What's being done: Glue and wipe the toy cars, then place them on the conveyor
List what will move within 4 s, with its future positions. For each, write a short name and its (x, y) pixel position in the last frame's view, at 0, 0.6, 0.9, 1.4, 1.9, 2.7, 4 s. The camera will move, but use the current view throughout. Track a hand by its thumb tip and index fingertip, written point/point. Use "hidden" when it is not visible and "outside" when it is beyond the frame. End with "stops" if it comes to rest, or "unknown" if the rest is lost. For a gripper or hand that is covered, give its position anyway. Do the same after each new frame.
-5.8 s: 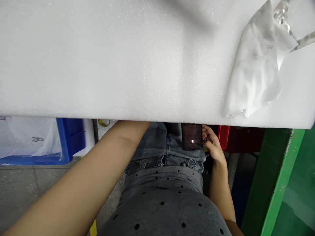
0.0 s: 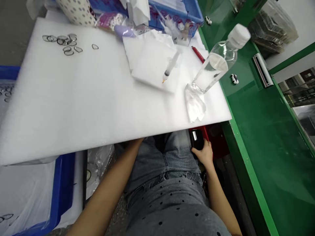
black and white toy car: (235, 79) (235, 79) (235, 79) (242, 89) (157, 117) (170, 116) (169, 117)
glue syringe: (170, 68) (170, 68) (170, 68) (170, 68) (170, 68) (200, 85) (194, 89)
right hand: (194, 146)/(203, 138) (211, 133)/(208, 134) (244, 123)/(240, 119) (243, 92)/(246, 91) (170, 88)/(172, 83) (234, 62)/(200, 100) (219, 65)/(193, 102)

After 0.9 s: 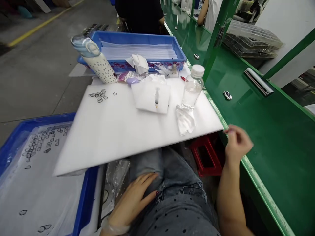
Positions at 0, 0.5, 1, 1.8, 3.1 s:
black and white toy car: (227, 96) (232, 98) (153, 135) (164, 133) (163, 134)
glue syringe: (157, 97) (157, 97) (157, 97) (164, 108) (162, 111)
left hand: (154, 191)/(159, 177) (148, 161)/(154, 152) (144, 140)/(148, 129) (162, 131)/(159, 124) (161, 130)/(158, 125)
right hand: (231, 130)/(228, 127) (231, 102)/(234, 100) (157, 112)/(159, 108) (178, 93)/(170, 118) (172, 96)/(167, 120)

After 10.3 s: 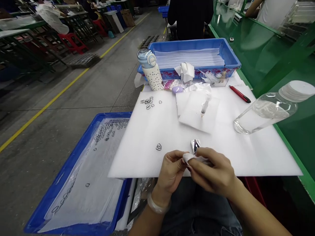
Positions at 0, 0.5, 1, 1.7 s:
white wiping cloth: (190, 158) (214, 149) (206, 149) (206, 149)
left hand: (189, 160)/(188, 155) (195, 155)/(198, 152) (197, 154)/(197, 145) (194, 154)/(196, 144)
right hand: (199, 166)/(192, 164) (212, 150)/(210, 150) (205, 151)/(204, 151) (203, 152)/(204, 153)

